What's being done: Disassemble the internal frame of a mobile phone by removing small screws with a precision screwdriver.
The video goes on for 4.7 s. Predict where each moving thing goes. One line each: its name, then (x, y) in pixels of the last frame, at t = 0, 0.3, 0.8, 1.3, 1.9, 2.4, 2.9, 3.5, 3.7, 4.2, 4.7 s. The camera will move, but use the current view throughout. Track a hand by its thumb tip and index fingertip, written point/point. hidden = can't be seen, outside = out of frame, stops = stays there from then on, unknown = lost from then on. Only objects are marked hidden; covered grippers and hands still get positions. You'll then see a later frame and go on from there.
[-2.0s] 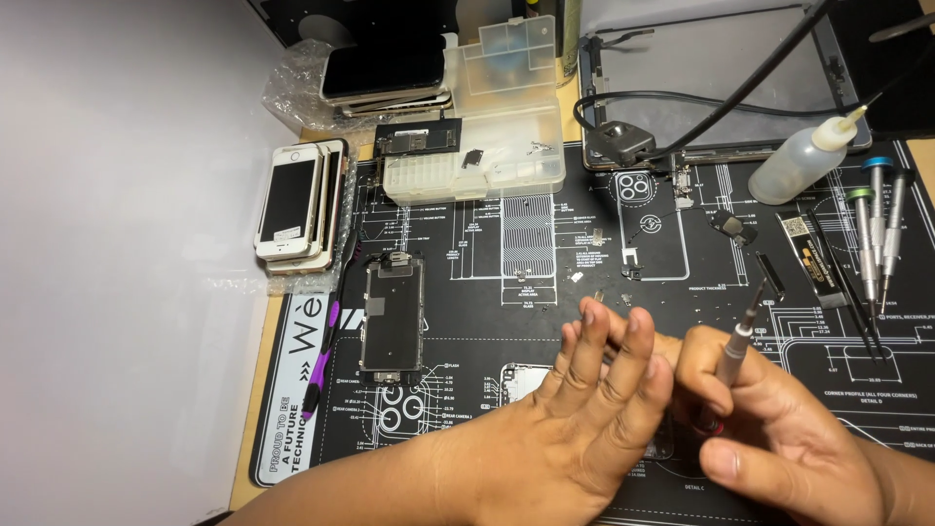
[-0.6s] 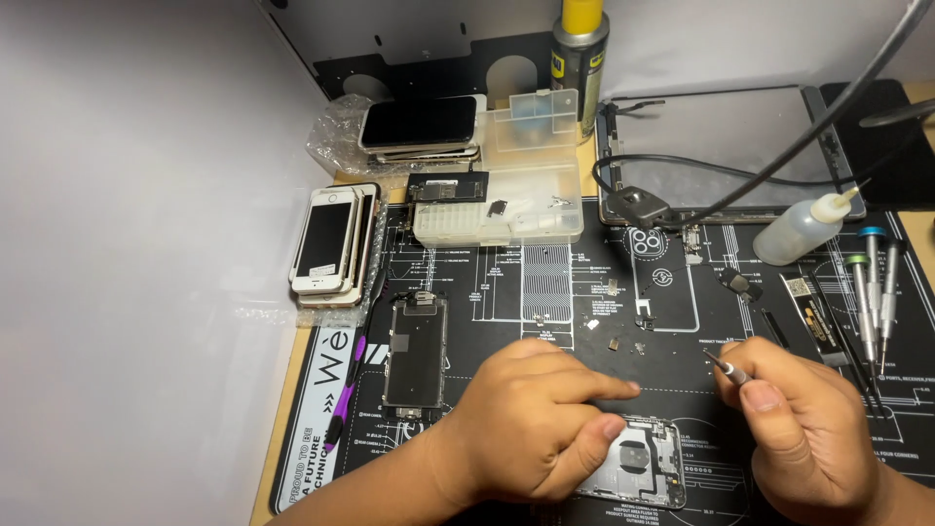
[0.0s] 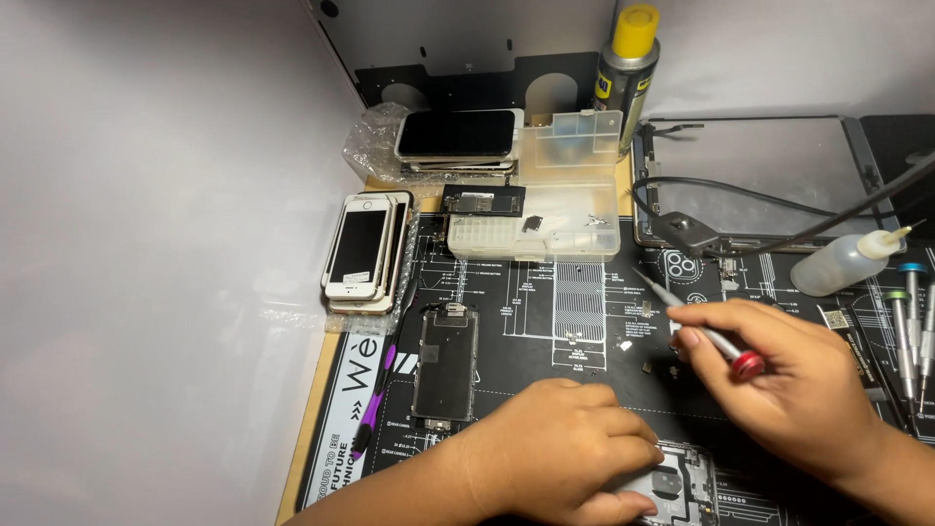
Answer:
precision screwdriver with red cap: (701, 329) (689, 276) (670, 272) (673, 272) (685, 271) (677, 262) (695, 301) (634, 367) (628, 370) (650, 355) (667, 345)
left hand: (648, 510)/(643, 459) (652, 515)/(648, 463) (654, 518)/(650, 467) (657, 516)/(648, 466) (626, 414)/(602, 398) (614, 392)/(596, 382) (557, 341)/(550, 327) (545, 375)/(540, 355) (559, 377)/(554, 356) (558, 365)/(552, 365) (547, 368)/(546, 360)
right hand: (684, 340)/(675, 317) (683, 288)/(674, 255) (668, 284)/(658, 282) (674, 285)/(657, 265) (682, 281)/(668, 266) (676, 273)/(660, 260) (689, 304)/(664, 278) (636, 381)/(610, 354) (631, 385)/(607, 361) (659, 359)/(628, 349) (671, 346)/(640, 336)

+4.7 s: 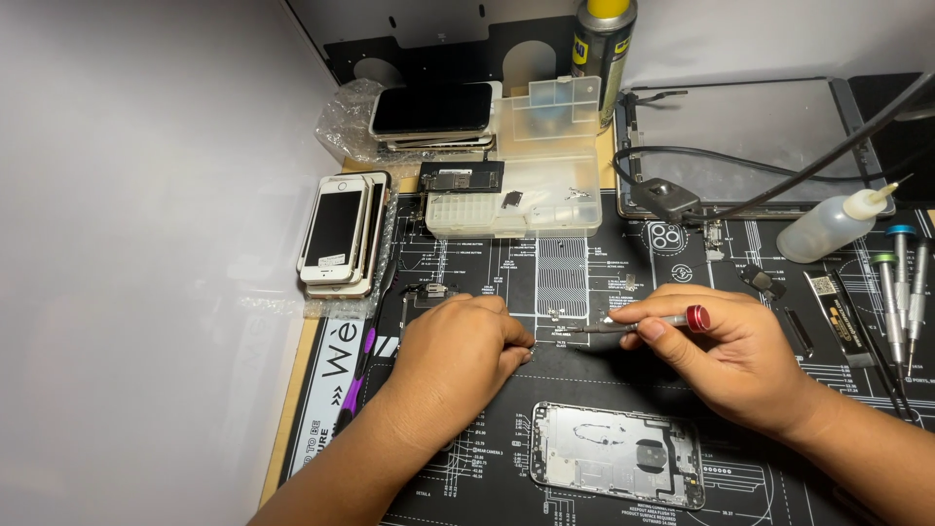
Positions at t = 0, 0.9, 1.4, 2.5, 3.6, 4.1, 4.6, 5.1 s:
precision screwdriver with red cap: (643, 326) (694, 344) (675, 335) (689, 345) (804, 355) (784, 366) (677, 374) (677, 350)
left hand: (528, 353)/(528, 345) (518, 312)/(510, 322) (525, 277)/(505, 273) (553, 167)/(566, 160) (593, 364)/(587, 364) (598, 379)/(575, 376) (602, 342)/(603, 336) (603, 333)/(601, 313)
right hand: (646, 326)/(617, 318) (696, 353)/(664, 339) (680, 352)/(654, 319) (692, 359)/(662, 332) (789, 354)/(742, 332) (755, 364)/(720, 344) (668, 357)/(636, 341) (649, 326)/(631, 318)

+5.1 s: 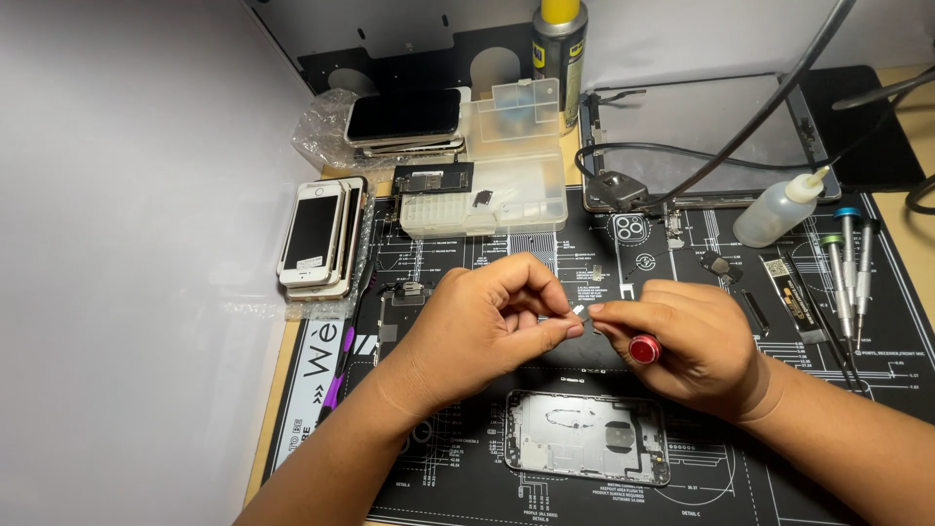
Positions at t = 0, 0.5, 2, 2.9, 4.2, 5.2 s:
precision screwdriver with red cap: (637, 342) (640, 336) (680, 376) (653, 351) (585, 406) (569, 399)
left hand: (568, 329)/(565, 310) (571, 313)/(573, 308) (588, 349)/(588, 329) (543, 361)/(520, 362) (542, 381)/(525, 380) (530, 376)/(521, 380)
right hand: (610, 320)/(594, 313) (606, 316)/(599, 316) (618, 344)/(623, 323) (607, 331)/(602, 305) (573, 407)/(585, 394) (573, 415)/(571, 392)

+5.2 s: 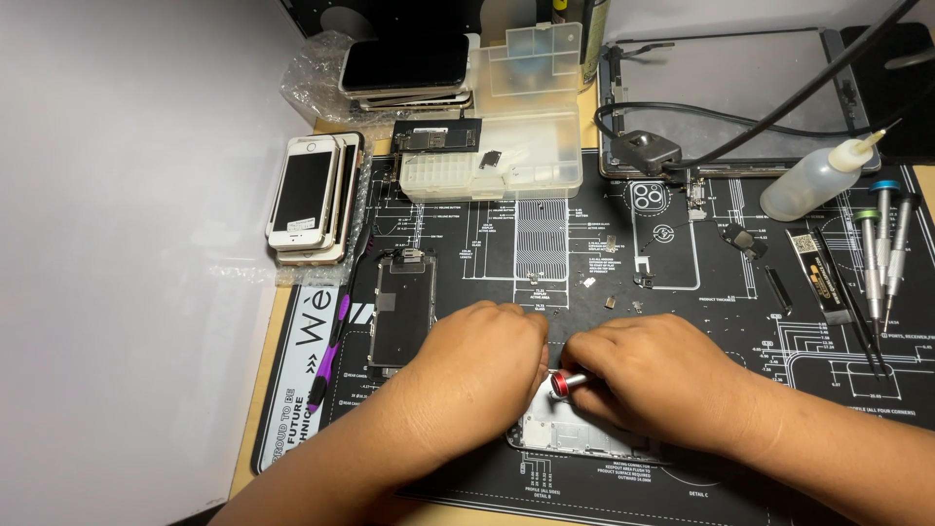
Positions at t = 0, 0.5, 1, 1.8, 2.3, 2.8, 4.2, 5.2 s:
precision screwdriver with red cap: (579, 380) (580, 398) (709, 354) (572, 328) (598, 304) (603, 289) (608, 280) (611, 279)
silver phone housing frame: (587, 422) (583, 433) (527, 440) stops
left hand: (539, 356)/(529, 360) (544, 376)/(526, 372) (474, 372)/(460, 395) (478, 374)/(468, 390) (490, 376)/(465, 391) (471, 378)/(461, 399) (464, 377)/(454, 398) (473, 375)/(458, 392)
right hand: (582, 396)/(581, 373) (571, 407)/(588, 385) (745, 380)/(671, 328) (559, 337)/(537, 326) (587, 319)/(566, 268) (597, 303)/(607, 225) (594, 276)/(613, 218) (597, 276)/(619, 212)

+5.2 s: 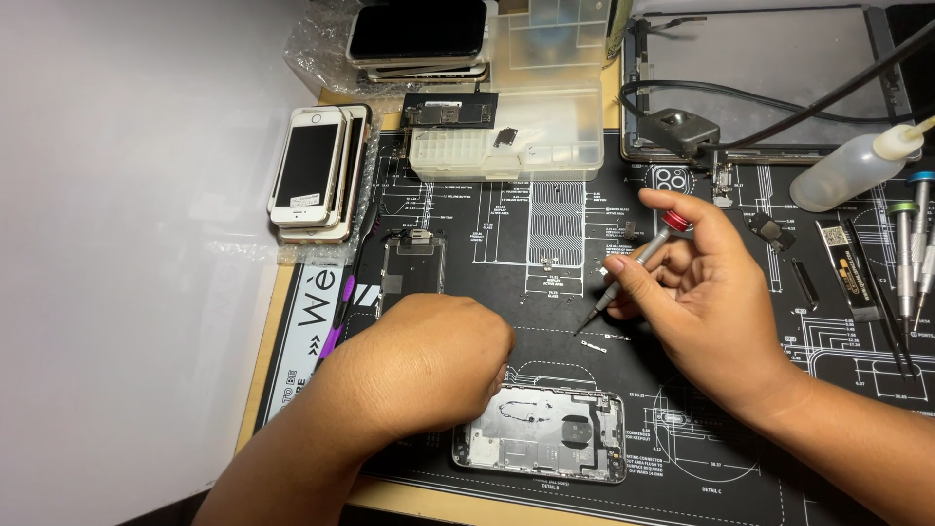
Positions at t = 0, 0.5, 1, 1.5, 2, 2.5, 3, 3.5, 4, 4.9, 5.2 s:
precision screwdriver with red cap: (631, 270) (679, 361) (682, 375) (706, 370) (692, 366) (684, 389) (698, 378) (647, 275) (643, 275) (610, 280) (608, 281)
silver phone housing frame: (539, 432) (554, 432) (557, 421) (544, 401) (541, 417) (546, 405) (538, 322) (594, 223) (607, 239) (603, 257) (602, 259)
left hand: (482, 365)/(466, 382) (489, 379)/(469, 392) (491, 383)/(486, 392) (485, 367)/(482, 376) (483, 384)/(483, 390) (482, 369)/(486, 374) (471, 296)/(475, 306) (511, 231)/(526, 231) (526, 244)/(545, 238) (523, 252)/(546, 251) (527, 251)/(552, 255)
right hand: (617, 267)/(643, 199) (639, 373)/(730, 285) (645, 390)/(664, 357) (681, 384)/(690, 355) (673, 387)/(683, 355) (669, 416)/(676, 373) (707, 423)/(710, 390) (651, 289)/(662, 272) (653, 287)/(654, 268) (623, 293)/(616, 288) (622, 294)/(615, 289)

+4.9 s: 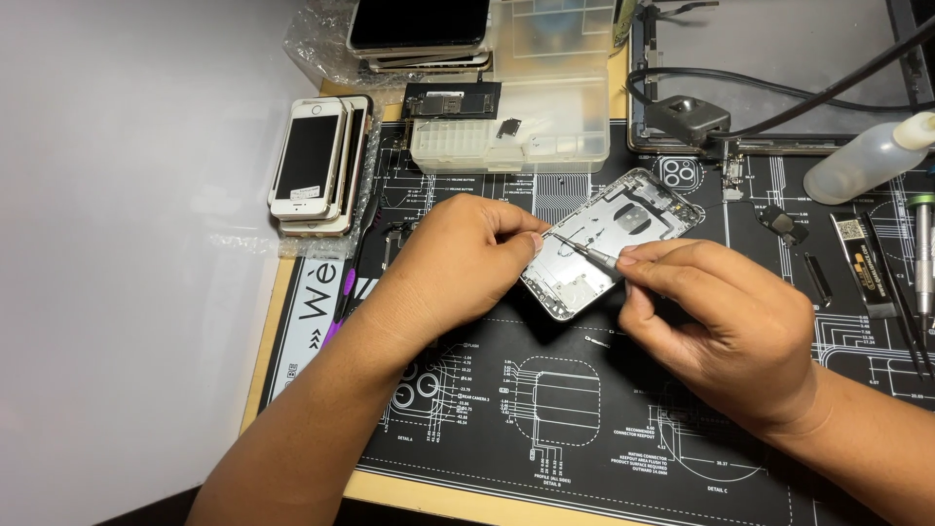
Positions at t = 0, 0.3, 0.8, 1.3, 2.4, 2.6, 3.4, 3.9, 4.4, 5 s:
left hand: (529, 237)/(552, 237) (533, 236)/(558, 241) (540, 232)/(558, 246) (545, 227)/(554, 251) (549, 241)/(567, 242) (550, 239)/(568, 239) (557, 239)/(564, 248) (551, 242)/(562, 251) stops
right hand: (630, 277)/(622, 272) (629, 278)/(621, 273) (624, 282)/(619, 273) (619, 289)/(617, 272) (622, 297)/(621, 276) (624, 291)/(621, 274) (624, 307)/(616, 277) (626, 298)/(616, 276) (635, 311)/(615, 276) (631, 305)/(621, 268)

